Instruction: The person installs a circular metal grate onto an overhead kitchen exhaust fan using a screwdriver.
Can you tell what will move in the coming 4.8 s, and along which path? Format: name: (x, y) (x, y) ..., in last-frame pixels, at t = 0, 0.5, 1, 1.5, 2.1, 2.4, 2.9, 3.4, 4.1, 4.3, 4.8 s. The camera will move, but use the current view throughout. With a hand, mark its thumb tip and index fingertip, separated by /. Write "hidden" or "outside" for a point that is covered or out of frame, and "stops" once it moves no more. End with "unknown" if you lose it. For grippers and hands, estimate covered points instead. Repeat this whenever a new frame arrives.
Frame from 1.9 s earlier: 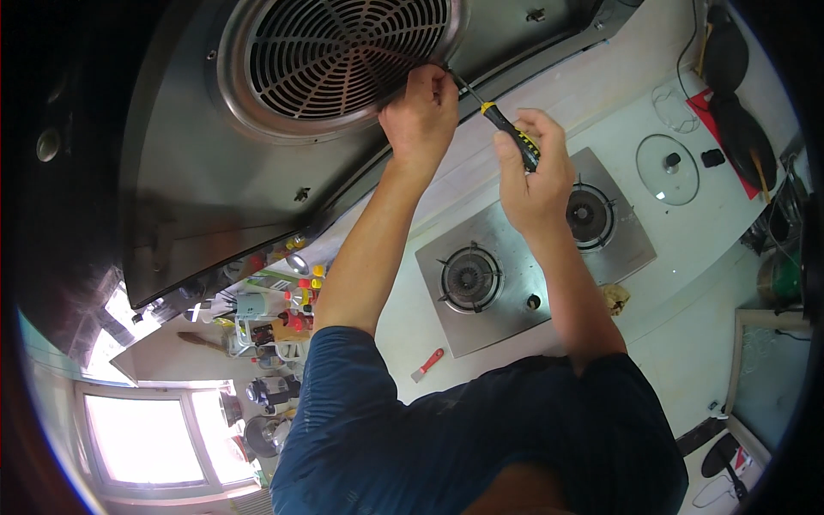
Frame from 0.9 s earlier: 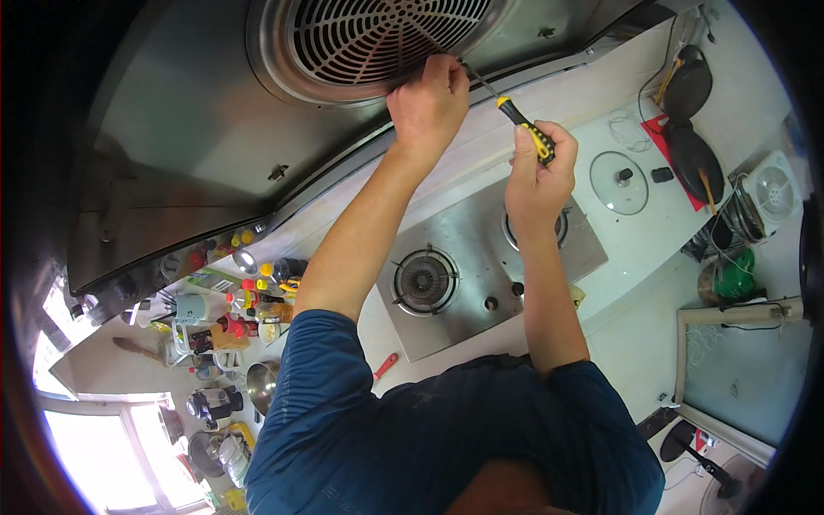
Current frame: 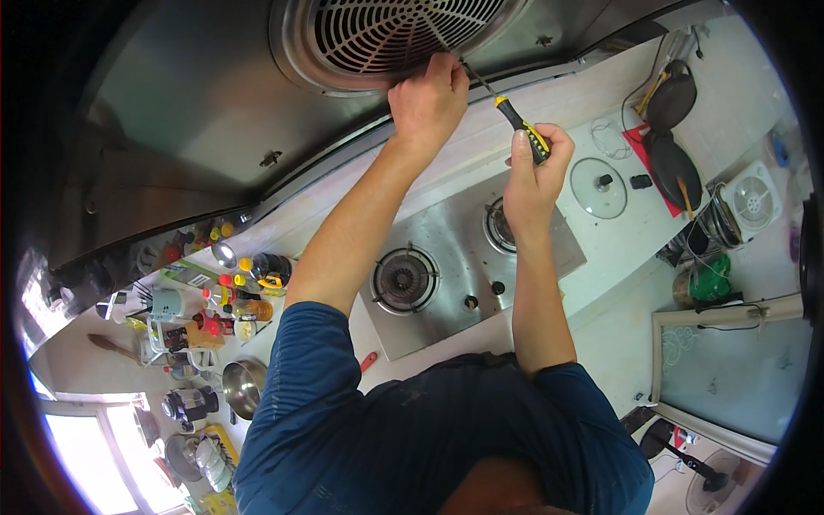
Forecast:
black and yellow screwdriver: (509, 112) (502, 110) (504, 112) (507, 117) (504, 113) (501, 115) (500, 114) (491, 108) (492, 121) (539, 197) (587, 366)
left hand: (456, 70)/(450, 68) (465, 81)/(454, 74) (489, 85)/(510, 94) (503, 90)/(506, 97) (498, 93)/(500, 92) (499, 94)/(498, 96) (497, 92)/(499, 96) (487, 88)/(488, 93) (481, 101)/(486, 108) (479, 223)/(485, 217) (459, 341)/(459, 336)
right hand: (526, 131)/(535, 126) (519, 127)/(525, 128) (516, 131)/(522, 131) (514, 133)/(518, 135) (524, 127)/(506, 142) (523, 128)/(504, 139) (529, 121)/(502, 144) (514, 119)/(500, 135) (501, 139)/(492, 159) (547, 213)/(536, 217) (581, 367)/(580, 375)

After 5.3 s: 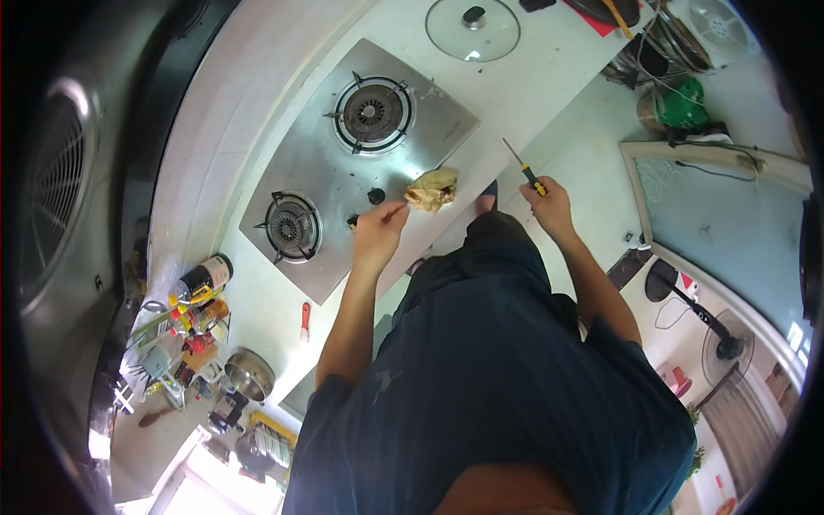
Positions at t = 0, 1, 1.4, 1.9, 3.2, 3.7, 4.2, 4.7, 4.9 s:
black and yellow screwdriver: (530, 176) (551, 137) (548, 127) (458, 124) (294, 248) (282, 254) (268, 261) (268, 259) (253, 265)
small metal screw: (479, 71) hidden hidden hidden (211, 290) (203, 298) (176, 321) (180, 305) (174, 298)
left hand: (404, 213)/(404, 208) (426, 89)/(421, 88) (452, 86)/(448, 87) (369, 114)/(374, 108) (216, 274)/(215, 268) (208, 284)/(207, 275) (181, 304)/(177, 297) (186, 290)/(181, 283) (181, 287)/(176, 276)
right hand: (523, 186)/(530, 190) (548, 147)/(554, 145) (544, 140)/(548, 139) (460, 137)/(466, 133) (306, 248)/(314, 254) unknown

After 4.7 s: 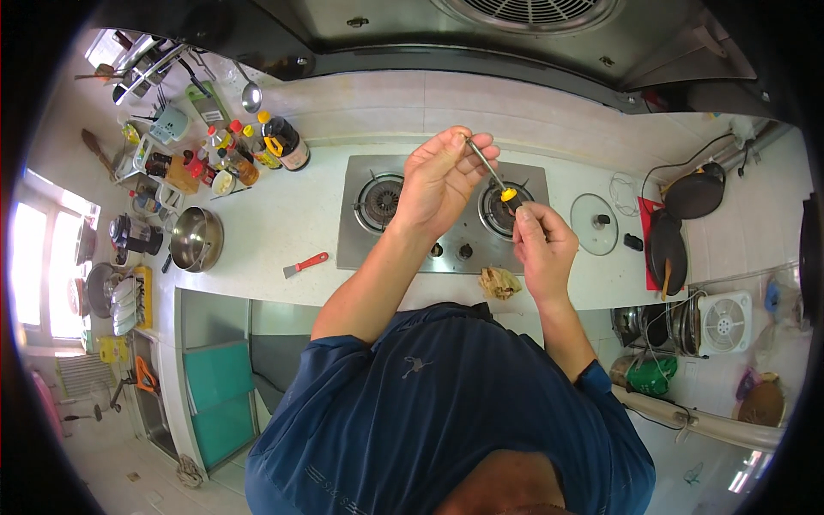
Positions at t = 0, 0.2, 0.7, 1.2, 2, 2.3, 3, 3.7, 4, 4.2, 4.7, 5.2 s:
black and yellow screwdriver: (511, 201) (514, 193) (563, 178) (658, 84) (640, 54) (642, 44) (645, 47) (641, 49) (644, 51) stops
small metal screw: (466, 138) (467, 131) (527, 101) (638, 17) (623, 3) stops
left hand: (454, 138)/(467, 134) (455, 133)/(469, 128) (511, 98)/(526, 98) (624, 14)/(635, 21) (611, 3)/(622, 10) (611, 5)/(627, 12) (621, 9)/(632, 17) (628, 9)/(634, 16) (629, 17)/(642, 22) stops
right hand: (520, 213)/(512, 215) (522, 207)/(521, 203) (569, 196)/(576, 178) (658, 106)/(668, 89) (636, 74)/(648, 56) (644, 61)/(648, 49) (639, 73)/(662, 60) (629, 73)/(657, 81) (636, 76)/(665, 85) (636, 71)/(664, 83) (642, 74)/(663, 86) (648, 65)/(663, 77)

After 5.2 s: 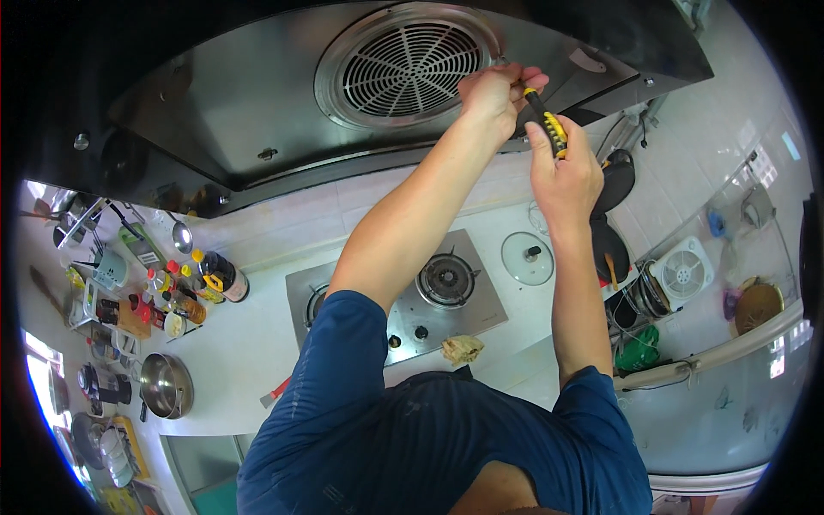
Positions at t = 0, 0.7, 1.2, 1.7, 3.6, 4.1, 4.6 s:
right hand: (537, 120)/(552, 120) (535, 123)/(553, 125) (541, 126)/(554, 125) (534, 124)/(527, 134) (543, 111)/(535, 123) (543, 110)/(545, 117) (547, 108)/(524, 125)

